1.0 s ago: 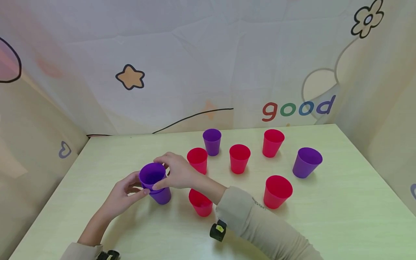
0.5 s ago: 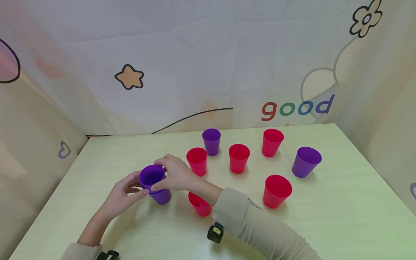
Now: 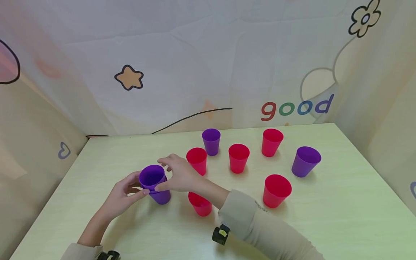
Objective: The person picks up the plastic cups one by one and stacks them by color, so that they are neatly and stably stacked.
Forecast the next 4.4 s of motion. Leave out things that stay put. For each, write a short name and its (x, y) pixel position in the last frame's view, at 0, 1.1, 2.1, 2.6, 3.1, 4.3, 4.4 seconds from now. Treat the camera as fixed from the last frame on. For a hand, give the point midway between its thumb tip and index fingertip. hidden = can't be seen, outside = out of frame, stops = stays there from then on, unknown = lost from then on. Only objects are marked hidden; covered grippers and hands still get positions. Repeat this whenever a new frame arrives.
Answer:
right hand: (163, 171) (204, 163) (238, 156) (255, 154) (271, 154) (304, 151) (305, 151)

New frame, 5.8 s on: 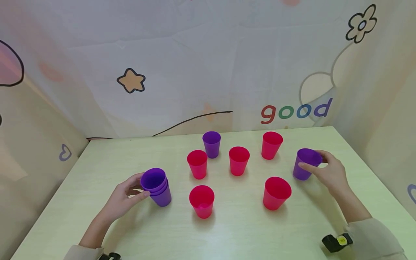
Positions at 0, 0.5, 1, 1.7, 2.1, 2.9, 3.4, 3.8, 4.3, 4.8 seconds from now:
purple plastic cup: (306, 164) (306, 163) (306, 161) (303, 158) (301, 159) (287, 157) (275, 157) (266, 156) (253, 158) (239, 158)
right hand: (303, 155) (304, 153) (305, 150) (303, 148) (299, 148) (285, 146) (273, 147) (267, 146) (254, 147) (241, 148)

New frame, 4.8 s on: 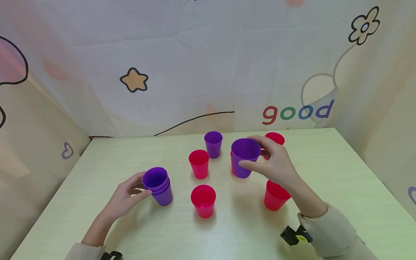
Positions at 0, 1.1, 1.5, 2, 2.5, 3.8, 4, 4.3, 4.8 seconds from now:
purple plastic cup: (244, 157) (217, 154) (210, 154) (197, 156) (184, 156) (158, 157) (155, 159) (154, 163) (153, 166)
right hand: (243, 148) (218, 145) (211, 147) (198, 149) (186, 149) (160, 151) (158, 151) (158, 154) (157, 159)

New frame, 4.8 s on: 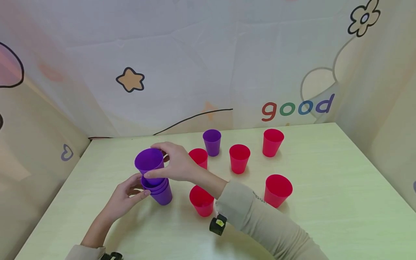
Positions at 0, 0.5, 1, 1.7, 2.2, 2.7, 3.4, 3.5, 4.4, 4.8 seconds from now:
purple plastic cup: (151, 166) (152, 171) (153, 174) stops
right hand: (155, 159) (156, 165) (158, 169) (160, 172) (166, 169) (181, 158) (200, 144) (201, 142) (211, 132) (213, 135)

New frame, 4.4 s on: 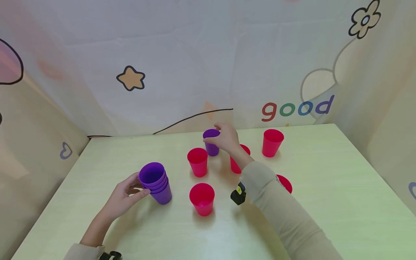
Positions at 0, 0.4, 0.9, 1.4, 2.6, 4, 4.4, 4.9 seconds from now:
purple plastic cup: (212, 142) (211, 142) (212, 142) (212, 140) (213, 142) (190, 151) (176, 154) (161, 152)
right hand: (212, 131) (213, 134) (214, 136) (215, 134) (215, 135) (193, 145) (181, 147) (166, 146)

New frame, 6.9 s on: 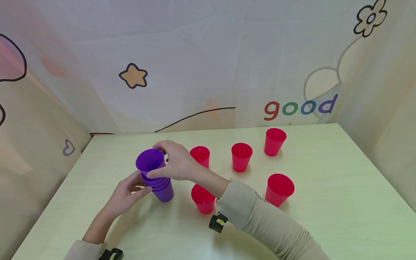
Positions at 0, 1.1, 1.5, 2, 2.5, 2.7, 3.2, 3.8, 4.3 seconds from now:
left hand: (158, 176) (158, 176) (158, 176) (159, 176) (158, 176) (158, 177) (159, 176) (143, 172) (152, 178)
right hand: (156, 159) (159, 165) (160, 162) (175, 159) (200, 162) (211, 163) (247, 161) (283, 154) (288, 143)

